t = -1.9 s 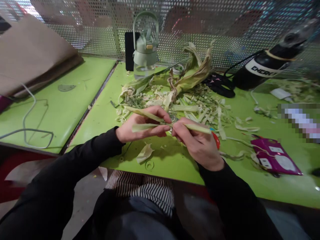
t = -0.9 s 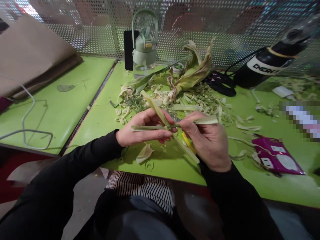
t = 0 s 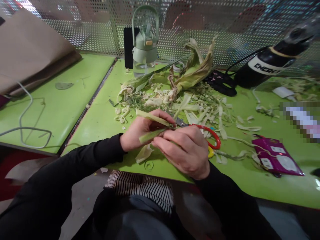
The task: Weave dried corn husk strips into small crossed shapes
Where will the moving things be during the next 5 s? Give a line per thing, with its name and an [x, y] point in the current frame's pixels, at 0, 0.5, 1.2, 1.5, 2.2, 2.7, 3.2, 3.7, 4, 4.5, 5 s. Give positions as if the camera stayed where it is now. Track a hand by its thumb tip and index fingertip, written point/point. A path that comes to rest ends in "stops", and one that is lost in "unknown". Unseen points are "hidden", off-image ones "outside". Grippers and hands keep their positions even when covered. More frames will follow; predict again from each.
crossed woven corn husk strips: [171, 127] [169, 122] [169, 122] [168, 120] [167, 117] [167, 122] [163, 112] [168, 114] [169, 117] [167, 119] [167, 123]
left hand: [173, 134]/[173, 123] [170, 128]/[173, 119] [166, 130]/[173, 122] [159, 126]/[169, 117] [170, 121]/[170, 109] [168, 130]/[168, 122] [163, 115]/[165, 112] [167, 116]/[167, 112] [168, 119]/[169, 114] [170, 126]/[169, 118] [170, 127]/[169, 126]
right hand: [155, 141]/[153, 138] [164, 140]/[162, 139] [186, 145]/[175, 146] [169, 125]/[172, 123] [170, 121]/[171, 122] [170, 129]/[169, 133] [181, 116]/[183, 110] [160, 129]/[166, 141] [157, 133]/[161, 145] [168, 122]/[170, 129] [167, 128]/[170, 139]

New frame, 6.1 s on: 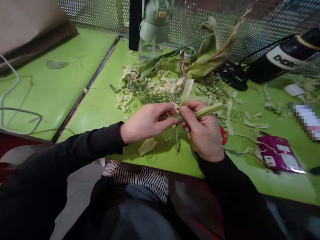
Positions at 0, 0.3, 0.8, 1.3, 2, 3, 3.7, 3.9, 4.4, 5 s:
crossed woven corn husk strips: [179, 116] [180, 117] [180, 113] [186, 108] [177, 106] [180, 114] [179, 113] [179, 121] [178, 128] [179, 118]
left hand: [177, 120]/[170, 122] [178, 121]/[175, 122] [177, 111]/[178, 107] [172, 103]/[179, 104] [179, 115]/[176, 115] [186, 122]/[173, 120] [187, 122]/[175, 122] [182, 129]/[177, 129] [183, 138]/[176, 135] [182, 124]/[170, 125]
right hand: [180, 107]/[177, 110] [181, 108]/[180, 112] [188, 103]/[182, 106] [187, 101]/[185, 106] [178, 108]/[179, 105] [187, 110]/[182, 110] [182, 113]/[185, 115] [183, 116]/[187, 133] [177, 126]/[187, 144] [208, 109]/[195, 137]

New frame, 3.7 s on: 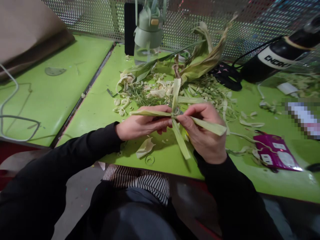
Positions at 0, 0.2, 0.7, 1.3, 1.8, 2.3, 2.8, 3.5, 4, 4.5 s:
crossed woven corn husk strips: [174, 115] [174, 123] [174, 130] [173, 120] [170, 118] [173, 117] [175, 124] [171, 113] [175, 121] [176, 126]
left hand: [181, 124]/[171, 124] [177, 130]/[172, 131] [178, 140]/[172, 137] [177, 126]/[166, 128] [166, 120]/[163, 122] [168, 119]/[163, 122] [165, 123]/[172, 123] [182, 119]/[166, 121] [188, 128]/[172, 129] [185, 132]/[172, 132]
right hand: [177, 115]/[180, 117] [177, 119]/[183, 134] [172, 128]/[183, 146] [200, 111]/[190, 139] [164, 123]/[168, 126] [175, 122]/[179, 134] [175, 134]/[175, 148] [178, 121]/[178, 113] [172, 134]/[178, 150] [166, 138]/[172, 152]

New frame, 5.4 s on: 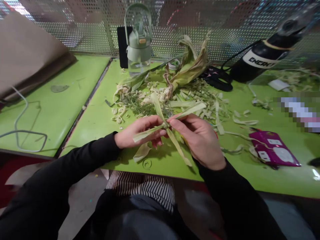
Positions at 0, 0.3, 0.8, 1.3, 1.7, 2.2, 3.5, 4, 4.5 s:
crossed woven corn husk strips: [166, 125] [163, 127] [164, 129] [170, 143] [162, 120] [161, 123] [163, 127] [162, 127] [163, 131]
left hand: [170, 133]/[164, 131] [170, 130]/[165, 122] [170, 135]/[166, 127] [177, 151]/[172, 142] [162, 124]/[166, 119] [155, 127]/[167, 120] [163, 132]/[165, 125] [164, 130]/[165, 126] [163, 132]/[166, 129]
right hand: [170, 120]/[167, 122] [165, 123]/[169, 128] [180, 108]/[179, 122] [179, 110]/[180, 125] [184, 119]/[184, 122] [160, 128]/[165, 129] [166, 136]/[163, 140] [164, 129]/[165, 140] [164, 137]/[168, 148]

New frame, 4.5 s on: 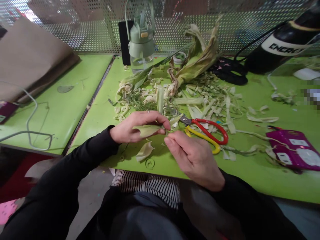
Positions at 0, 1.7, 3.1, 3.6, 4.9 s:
crossed woven corn husk strips: [166, 131] [171, 139] [170, 133] [164, 128] [166, 122]
left hand: [165, 132]/[168, 128] [171, 145]/[182, 138] [168, 140]/[164, 127] [166, 128]/[172, 130] [165, 126]/[175, 119]
right hand: [167, 137]/[170, 148] [207, 156]/[183, 169] [194, 113]/[170, 118] [177, 120]/[169, 119] [174, 121]/[174, 118]

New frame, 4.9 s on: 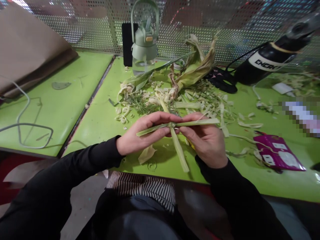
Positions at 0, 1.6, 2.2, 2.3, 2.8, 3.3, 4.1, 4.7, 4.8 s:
crossed woven corn husk strips: [172, 125] [175, 130] [179, 137] [178, 140] [168, 112] [172, 121] [168, 121] [169, 123] [166, 116]
left hand: [173, 129]/[181, 122] [173, 134]/[173, 123] [179, 140]/[181, 132] [181, 143]/[181, 141] [166, 116]/[167, 111] [174, 123]/[169, 119] [169, 124]/[169, 120] [175, 130]/[170, 121] [170, 120]/[164, 113]
right hand: [181, 124]/[180, 122] [190, 123]/[184, 121] [184, 125]/[180, 124] [180, 127]/[178, 125] [171, 133]/[177, 123] [160, 141]/[155, 134] [167, 136]/[159, 133] [175, 125]/[177, 125] [172, 127]/[174, 124]

